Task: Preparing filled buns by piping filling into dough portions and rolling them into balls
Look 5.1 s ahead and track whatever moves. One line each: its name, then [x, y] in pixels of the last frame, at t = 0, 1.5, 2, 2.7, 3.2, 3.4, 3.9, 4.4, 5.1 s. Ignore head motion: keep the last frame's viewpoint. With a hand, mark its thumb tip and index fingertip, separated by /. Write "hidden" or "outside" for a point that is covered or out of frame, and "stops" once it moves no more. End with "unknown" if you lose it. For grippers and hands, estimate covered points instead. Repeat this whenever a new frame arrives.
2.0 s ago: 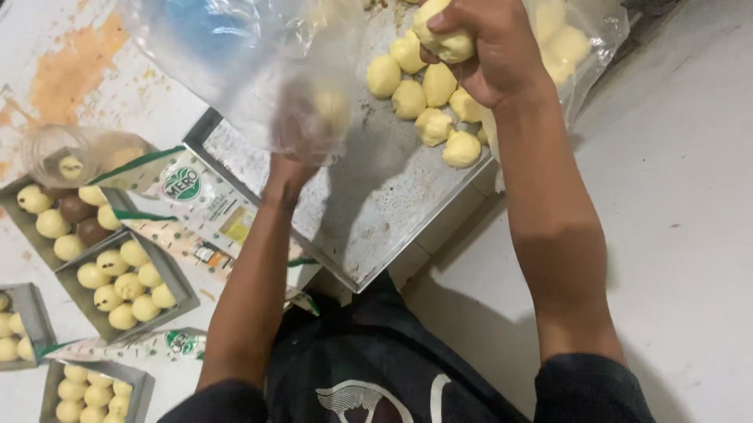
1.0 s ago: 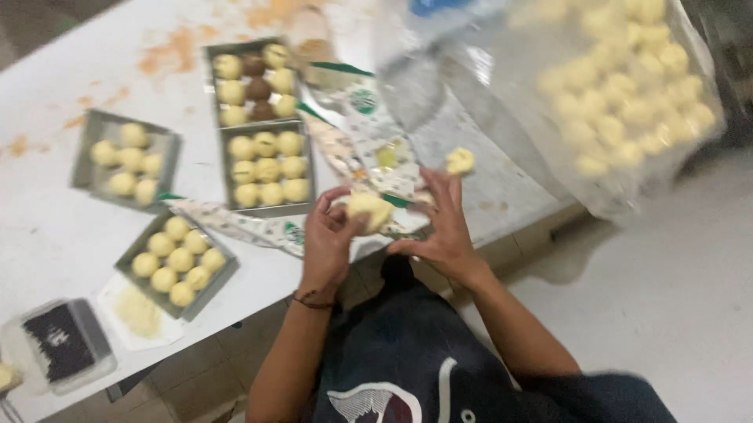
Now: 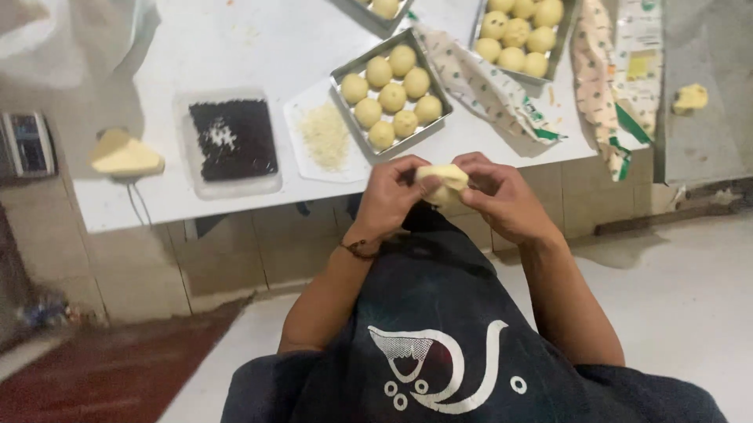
pale yellow dough portion: [441, 182] [553, 184] [573, 176] [583, 169] [570, 167] [570, 176] [500, 177] [379, 151] [362, 150]
white and green dotted piping bag: [480, 86] [480, 86] [541, 114] [549, 118] [542, 106] [512, 93] [460, 99] stops
left hand: [446, 183]/[440, 172] [542, 165]/[562, 115] [569, 172]/[572, 159] [558, 174]/[550, 165] [552, 170]/[540, 165] [546, 168]/[533, 152] [376, 150]/[387, 140] [319, 171]/[308, 137] [311, 151]/[310, 145]
right hand: [456, 191]/[448, 177] [566, 179]/[558, 174] [591, 179]/[578, 170] [604, 169]/[582, 159] [591, 168]/[575, 162] [595, 187]/[583, 183] [536, 191]/[524, 185] [396, 147]/[384, 138] [372, 149]/[364, 141]

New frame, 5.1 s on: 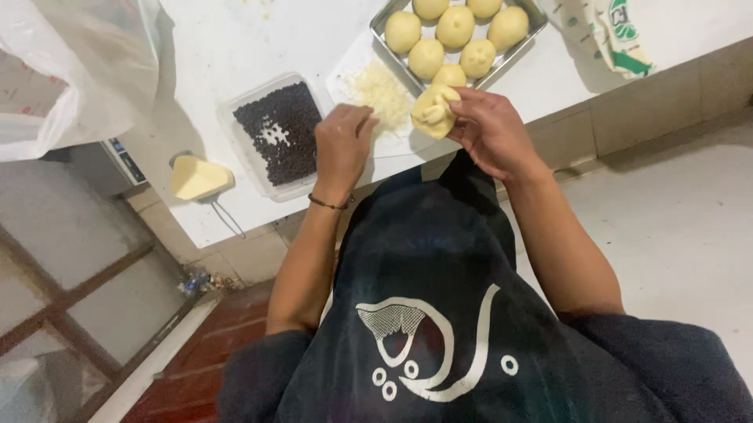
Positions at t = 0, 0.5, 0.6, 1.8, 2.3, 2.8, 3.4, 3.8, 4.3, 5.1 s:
pale yellow dough portion: [435, 110] [409, 123] [409, 122] [396, 110] [390, 123] [386, 109] [364, 116] [355, 119] [367, 137] [428, 123]
left hand: [374, 121]/[371, 114] [405, 126]/[398, 119] [410, 130]/[401, 123] [392, 131]/[382, 100] [383, 134]/[381, 127] [381, 123]/[377, 117] [366, 119]/[359, 119] [367, 134]/[359, 132] [378, 164]/[372, 155] [434, 138]/[435, 131]
right hand: [449, 107]/[435, 97] [410, 117]/[399, 103] [404, 120]/[395, 104] [393, 104]/[396, 88] [394, 151]/[382, 112] [390, 121]/[383, 77] [383, 127]/[370, 40] [368, 134]/[366, 114] [381, 158]/[382, 102] [500, 72]/[427, 55]

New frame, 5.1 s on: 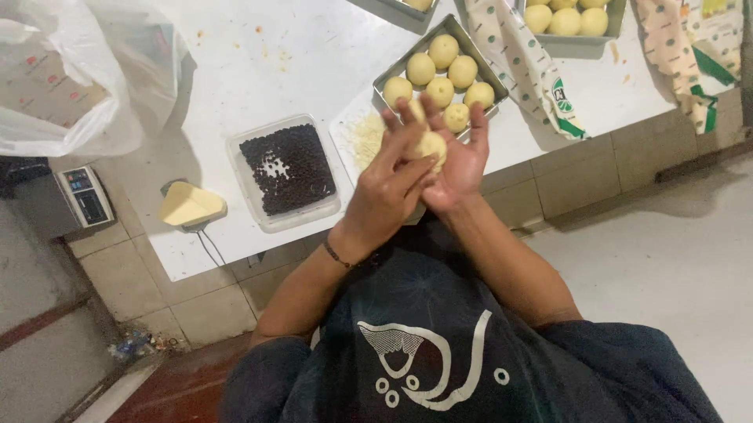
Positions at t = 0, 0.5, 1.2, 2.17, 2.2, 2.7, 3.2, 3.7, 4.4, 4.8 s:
pale yellow dough portion: [428, 153] [429, 176] [426, 182] [427, 181] [428, 184] [457, 76] outside outside stops
left hand: [435, 162]/[436, 158] [424, 180]/[428, 183] [410, 185]/[416, 181] [418, 185]/[424, 187] [419, 185]/[425, 186] [358, 172]/[350, 161] [337, 200]/[331, 195] [314, 178]/[307, 171] [288, 197]/[281, 189] [408, 156]/[384, 118]
right hand: [483, 118]/[428, 101] [461, 126]/[394, 128] [468, 127]/[398, 121] [449, 130]/[398, 147] [445, 134]/[398, 151] [448, 88]/[463, 22] outside outside outside outside

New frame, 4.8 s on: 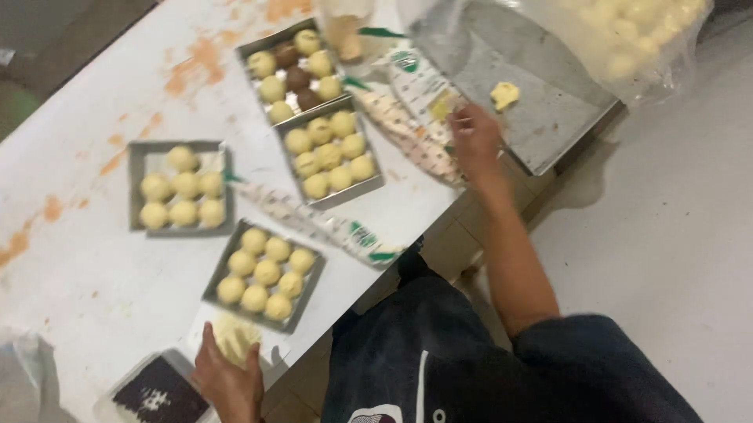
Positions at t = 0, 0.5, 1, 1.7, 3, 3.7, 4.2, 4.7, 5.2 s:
pale yellow dough portion: [505, 95] [499, 100] [482, 146] [291, 291] [190, 406] [229, 385] [315, 314] [341, 278] [324, 285]
left hand: [254, 343]/[217, 325] [362, 239]/[356, 237] [513, 168]/[470, 143] [286, 298]/[262, 280] [179, 410]/[175, 374] [222, 406]/[193, 368] [303, 321]/[291, 295] [319, 291]/[317, 278] [315, 293]/[311, 288]
right hand: [439, 121]/[451, 114] [500, 107]/[493, 91] [477, 169]/[468, 141] [302, 282]/[296, 274] [211, 390]/[202, 367] [249, 365]/[252, 348] [320, 320]/[318, 255] [348, 267]/[333, 255] [337, 283]/[324, 216]

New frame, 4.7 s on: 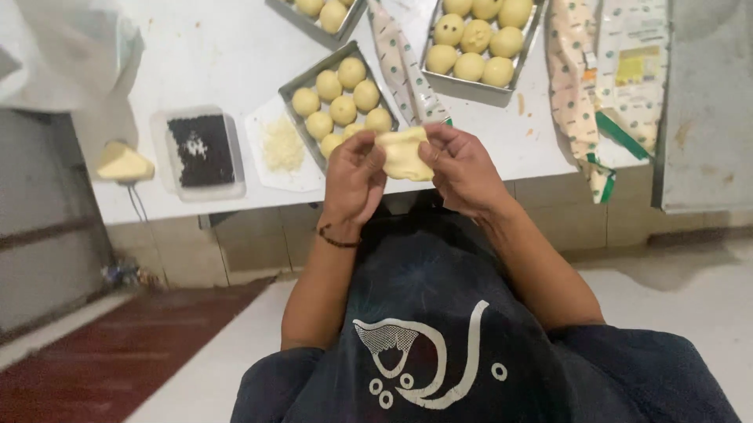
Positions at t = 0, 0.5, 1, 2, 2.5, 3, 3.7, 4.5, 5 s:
pale yellow dough portion: [405, 154] [387, 147] [394, 158] [363, 165] [307, 172] [271, 192] [339, 205] [518, 221] [516, 213]
white and green dotted piping bag: [406, 71] [406, 71] [406, 71] [406, 71] [406, 71] [406, 71] [406, 71] [392, 94] [399, 101]
left hand: [378, 151]/[383, 140] [375, 147]/[373, 143] [371, 144]/[372, 144] [349, 162]/[340, 155] [274, 199]/[251, 174] [264, 194]/[266, 176] [331, 206]/[345, 184] [442, 159]/[445, 155] [433, 116]/[438, 112]
right hand: [417, 149]/[411, 131] [399, 154]/[431, 87] [412, 136]/[405, 105] [373, 148]/[367, 121] [313, 163]/[312, 155] [283, 193]/[292, 181] [341, 205]/[350, 196] [523, 227]/[524, 219] [524, 218]/[524, 208]

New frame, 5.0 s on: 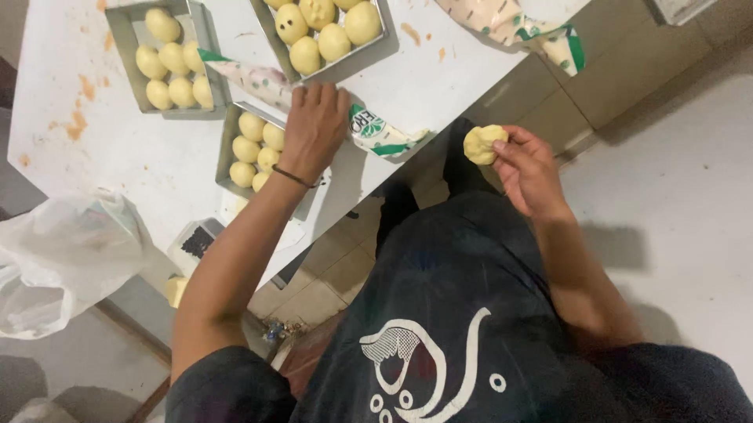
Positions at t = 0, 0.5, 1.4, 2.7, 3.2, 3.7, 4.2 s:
pale yellow dough portion: [485, 143] [481, 144] [515, 137] [467, 115] [462, 121] [463, 113] [460, 106]
white and green dotted piping bag: [315, 106] [339, 123] [340, 122] [358, 154] [364, 157] [362, 152] [354, 143]
left hand: [338, 106]/[339, 100] [365, 125]/[372, 111] [362, 128]/[364, 127] [400, 159]/[417, 124] [438, 158]/[409, 153] [434, 151]/[411, 145] [428, 140]/[404, 136]
right hand: [495, 144]/[492, 131] [492, 143]/[489, 132] [529, 132]/[525, 124] [481, 110]/[474, 102] [482, 118]/[468, 104] [484, 110]/[468, 95] [493, 102]/[472, 90]

